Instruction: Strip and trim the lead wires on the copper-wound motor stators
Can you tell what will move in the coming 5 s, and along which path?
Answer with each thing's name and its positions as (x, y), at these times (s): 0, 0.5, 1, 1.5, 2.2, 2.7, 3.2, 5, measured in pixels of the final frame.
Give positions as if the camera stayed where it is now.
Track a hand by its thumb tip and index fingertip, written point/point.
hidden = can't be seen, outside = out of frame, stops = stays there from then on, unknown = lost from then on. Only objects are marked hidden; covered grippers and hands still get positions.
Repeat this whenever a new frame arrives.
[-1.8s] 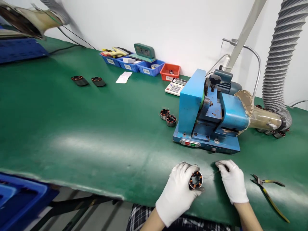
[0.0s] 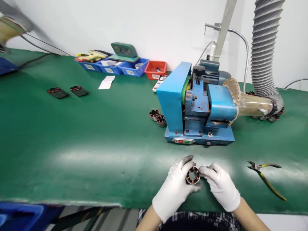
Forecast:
copper-wound motor stator: (193, 175) (197, 192) (199, 188) (197, 185) (193, 179) (200, 176) (200, 176) hidden
yellow-handled cutting pliers: (262, 172) (262, 172) (262, 172) (262, 172) (265, 172) (267, 173) (217, 186) (285, 143)
left hand: (196, 188)/(195, 166) (194, 191)/(201, 175) (205, 197)/(205, 172) (200, 197)/(209, 192) (196, 188)/(197, 169) (201, 175)/(204, 177) (200, 175)/(203, 177) unknown
right hand: (207, 174)/(199, 171) (209, 178)/(210, 187) (216, 179)/(210, 179) (212, 175)/(208, 181) (252, 166)/(244, 165) (258, 175)/(262, 167) (218, 197)/(217, 202) (292, 134)/(289, 138)

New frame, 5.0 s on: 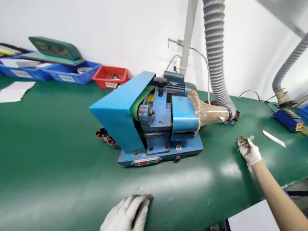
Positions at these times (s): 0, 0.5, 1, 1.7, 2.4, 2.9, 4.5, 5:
copper-wound motor stator: hidden hidden (161, 199) (164, 209) outside outside hidden outside
yellow-handled cutting pliers: (244, 144) (222, 138) (241, 143) (231, 177) (231, 177) (231, 177) hidden (227, 170)
right hand: (247, 136)/(246, 138) (226, 130)/(222, 132) (238, 145)/(235, 139) outside/(168, 209) (201, 188)/(193, 179) (188, 215)/(186, 219) (221, 157)/(218, 151) (224, 173)/(226, 168)

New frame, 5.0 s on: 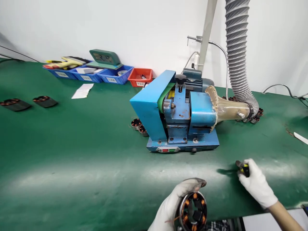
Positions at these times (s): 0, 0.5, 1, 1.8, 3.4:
copper-wound motor stator: (193, 211) outside outside outside (189, 223)
yellow-handled cutting pliers: (244, 169) (236, 188) (220, 229) (227, 210) (239, 166)
left hand: (195, 195)/(202, 187) (188, 215)/(187, 223) (183, 227)/(181, 229) (193, 221)/outside (183, 192)/(184, 199)

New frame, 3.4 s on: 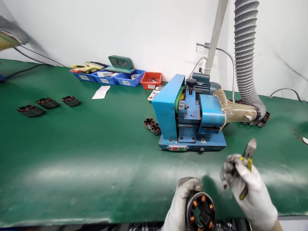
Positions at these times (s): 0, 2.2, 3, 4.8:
copper-wound motor stator: (200, 212) (212, 190) (215, 190) hidden
yellow-handled cutting pliers: (247, 164) (254, 171) stops
left hand: (194, 185)/(195, 191) (218, 191)/(212, 167) (196, 167)/(191, 160) (133, 169)/(126, 182)
right hand: (233, 169)/(228, 167) (204, 206)/(207, 177) (207, 201)/(218, 176) unknown

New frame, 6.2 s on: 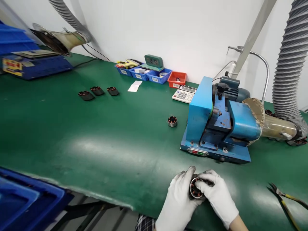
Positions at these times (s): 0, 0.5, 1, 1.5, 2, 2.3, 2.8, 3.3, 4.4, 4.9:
copper-wound motor stator: (197, 188) (198, 189) (200, 192) (198, 190) (203, 191) (203, 189) (197, 189) (205, 200) (206, 200) (202, 193)
left hand: (197, 196)/(194, 169) (200, 199)/(196, 169) (207, 194)/(200, 183) (208, 210)/(202, 176) (203, 195)/(208, 187) (204, 193)/(208, 195) (201, 204)/(204, 179) (204, 207)/(215, 195) (208, 214)/(221, 209) (204, 204)/(207, 184)
right hand: (196, 184)/(194, 184) (221, 172)/(219, 165) (208, 186)/(205, 186) (222, 193)/(216, 182) unknown

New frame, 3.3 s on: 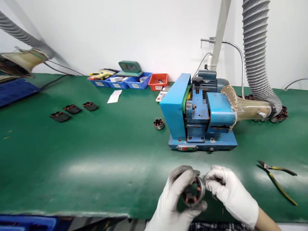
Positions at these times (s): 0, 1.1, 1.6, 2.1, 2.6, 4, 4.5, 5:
copper-wound motor stator: (193, 192) (196, 191) (197, 185) (213, 188) (218, 181) (195, 178) (199, 178) (209, 186)
yellow-handled cutting pliers: (271, 173) (271, 173) (271, 173) (277, 173) (277, 179) (244, 167) (262, 167) (277, 167)
left hand: (193, 199)/(198, 185) (199, 204)/(207, 196) (199, 196)/(199, 176) (217, 196)/(213, 171) (221, 183)/(225, 185) (200, 178)/(197, 162) (204, 185)/(202, 168) (215, 190)/(212, 167)
right hand: (207, 183)/(207, 192) (209, 178)/(206, 185) (215, 179)/(209, 184) (276, 173)/(283, 161) (265, 179)/(270, 174) (244, 163)/(238, 161) unknown

